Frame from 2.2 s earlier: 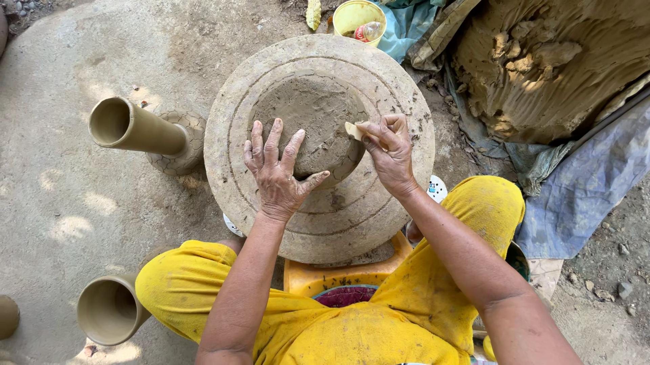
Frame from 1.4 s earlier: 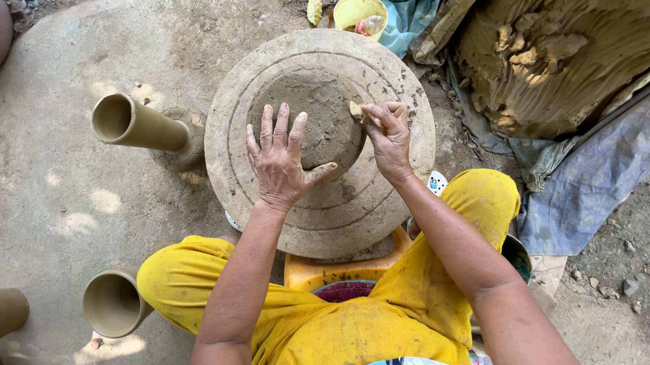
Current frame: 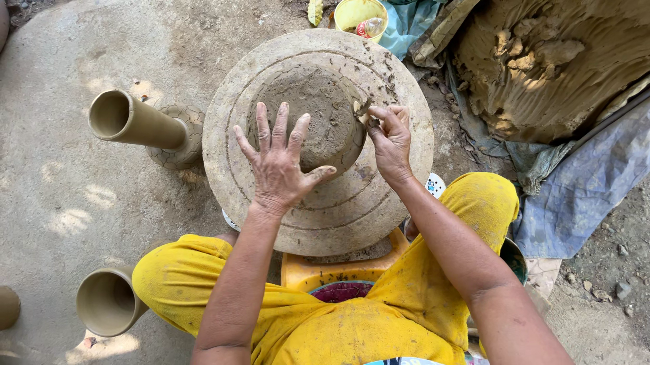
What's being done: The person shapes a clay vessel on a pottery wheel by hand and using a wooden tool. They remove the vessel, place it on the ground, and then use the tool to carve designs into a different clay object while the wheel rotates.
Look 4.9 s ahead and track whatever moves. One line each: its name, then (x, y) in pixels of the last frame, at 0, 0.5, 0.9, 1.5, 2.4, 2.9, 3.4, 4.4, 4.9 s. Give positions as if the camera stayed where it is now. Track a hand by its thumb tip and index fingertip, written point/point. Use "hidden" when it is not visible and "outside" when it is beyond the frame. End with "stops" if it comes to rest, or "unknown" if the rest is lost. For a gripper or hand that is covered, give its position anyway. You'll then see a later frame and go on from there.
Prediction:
wooden scraping tool: (362, 108) (356, 128) (349, 139) (357, 126) (356, 128) (363, 122) (358, 124) (366, 116) (354, 132)
left hand: (337, 170)/(302, 115) (341, 153)/(297, 110) (345, 145)/(297, 107) (334, 157)/(310, 119) (341, 158)/(317, 118) (348, 162)/(315, 119) (336, 157)/(312, 121) (328, 161)/(299, 116) (333, 152)/(303, 118)
right hand: (367, 123)/(366, 112) (362, 138)/(362, 131) (358, 145)/(358, 141) (363, 133)/(363, 126) (363, 134)/(363, 129) (365, 129)/(364, 131) (364, 131)/(364, 127) (373, 123)/(371, 123) (360, 139)/(361, 132)

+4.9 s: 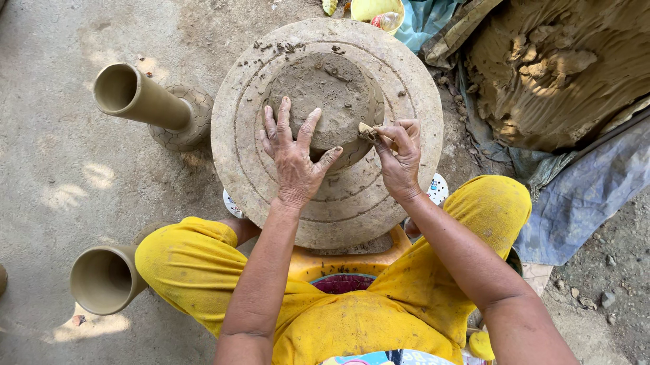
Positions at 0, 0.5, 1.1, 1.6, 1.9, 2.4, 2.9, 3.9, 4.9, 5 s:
wooden scraping tool: (368, 132) (358, 141) (367, 129) (358, 141) (359, 142) (369, 134) (376, 123) (377, 116) (378, 109) (373, 118)
left hand: (346, 150)/(320, 113) (350, 145)/(318, 111) (342, 151)/(309, 106) (349, 146)/(310, 107) (345, 153)/(307, 108) (343, 150)/(302, 105) (350, 150)/(303, 109) (338, 149)/(299, 103) (340, 149)/(290, 95) (342, 145)/(290, 94)
right hand: (372, 139)/(374, 132) (367, 147)/(367, 143) (373, 138)/(375, 132) (366, 144)/(368, 140) (369, 145)/(370, 138) (377, 139)/(380, 133) (381, 125)/(382, 124) (382, 121)/(382, 116) (383, 117)/(385, 111) (378, 125)/(379, 119)

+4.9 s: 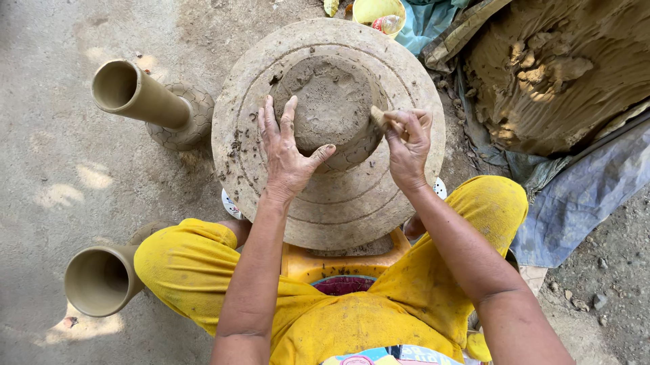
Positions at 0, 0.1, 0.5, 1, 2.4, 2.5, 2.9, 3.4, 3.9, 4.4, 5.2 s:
wooden scraping tool: (379, 116) (374, 124) (364, 135) (391, 115) (379, 113) (373, 122) (361, 137) (385, 129) (376, 130) (376, 137) (389, 118)
left hand: (341, 153)/(294, 98) (342, 149)/(294, 97) (348, 147)/(293, 103) (338, 152)/(281, 101) (338, 163)/(287, 99) (340, 163)/(290, 102) (346, 157)/(288, 108) (338, 157)/(284, 104) (347, 158)/(293, 102) (351, 155)/(294, 106) (354, 160)/(301, 108)
right hand: (383, 123)/(386, 117) (378, 131)/(379, 125) (370, 142)/(372, 133) (393, 124)/(392, 121) (385, 123)/(387, 116) (381, 126)/(381, 122) (371, 144)/(371, 135) (390, 136)/(389, 132) (382, 143)/(383, 131) (380, 149)/(380, 136) (392, 124)/(390, 121)

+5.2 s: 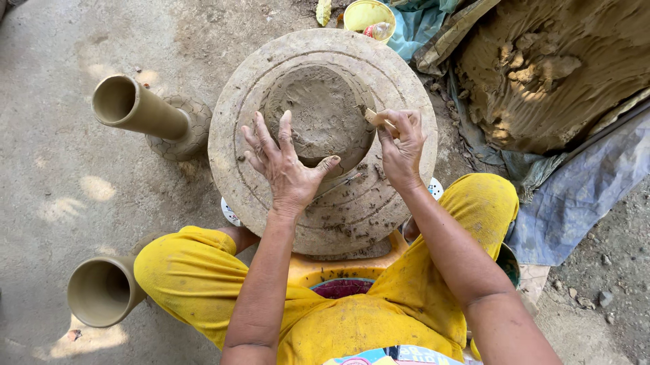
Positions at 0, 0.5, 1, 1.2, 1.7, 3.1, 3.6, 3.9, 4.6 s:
wooden scraping tool: (374, 119) (367, 130) (361, 142) (376, 118) (426, 147) (387, 89) (379, 100) (377, 103) (386, 72)
upside-down clay vessel: (319, 120) (318, 116) (318, 117) (316, 117) (315, 107) (314, 115) (310, 109) stops
round pottery wheel: (323, 142) (322, 138) (322, 139) (322, 139) (317, 129) (309, 142) (303, 136) stops
left hand: (342, 161)/(286, 114) (346, 154)/(289, 110) (347, 154)/(288, 112) (348, 158)/(288, 112) (329, 154)/(286, 121) (345, 166)/(285, 121) (345, 154)/(278, 118) (345, 148)/(276, 118) (348, 147)/(278, 120)
right hand: (378, 125)/(375, 122) (373, 137)/(369, 130) (361, 150)/(358, 146) (384, 127)/(378, 124) (418, 135)/(410, 122) (375, 101)/(375, 93) (369, 105)/(368, 103) (367, 109)/(366, 106) (375, 87)/(372, 84)

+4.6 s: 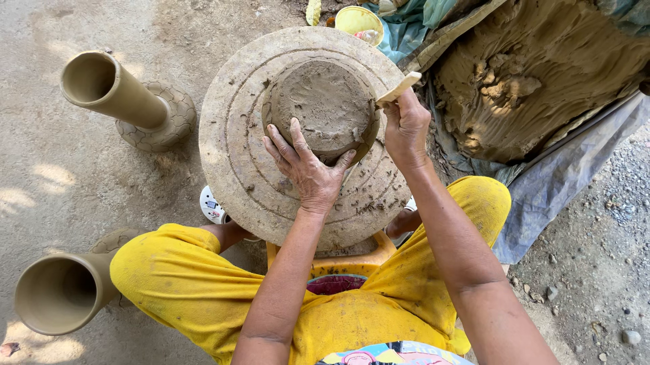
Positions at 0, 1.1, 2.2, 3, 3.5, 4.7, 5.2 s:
wooden scraping tool: (398, 88) (377, 117) (417, 181) (414, 139) (405, 141) (393, 88) (393, 110)
round pottery wheel: (313, 139) (306, 137) (327, 137) (326, 132) (334, 136) (324, 142) (319, 139)
left hand: (354, 155)/(293, 121) (355, 151)/(289, 121) (379, 193)/(370, 197) (321, 208)/(310, 210) (345, 164)/(325, 112) (345, 161)/(324, 123) (344, 161)/(322, 122)
right hand: (386, 101)/(384, 98) (372, 125)/(369, 124) (422, 159)/(410, 152) (412, 150)/(411, 148) (412, 124)/(419, 108) (387, 96)/(386, 91) (388, 112)/(388, 109)

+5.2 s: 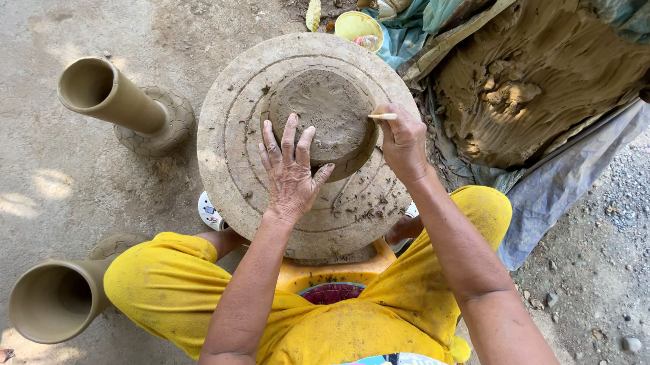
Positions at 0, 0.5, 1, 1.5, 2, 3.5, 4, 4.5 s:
wooden scraping tool: (382, 117) (376, 93) (379, 112) (372, 91) (375, 111) (382, 112) (385, 115) (394, 98)
left hand: (334, 167)/(311, 129) (341, 171)/(311, 131) (341, 168)/(310, 130) (342, 169)/(311, 131) (341, 169)/(308, 130) (304, 187)/(265, 138) (334, 190)/(327, 137) (340, 198)/(324, 137)
right hand: (377, 118)/(376, 115) (369, 94)/(369, 90) (372, 110)/(371, 111) (368, 97)/(368, 92) (372, 113)/(370, 108) (380, 115)/(377, 114) (378, 117)/(378, 115) (386, 96)/(385, 99)

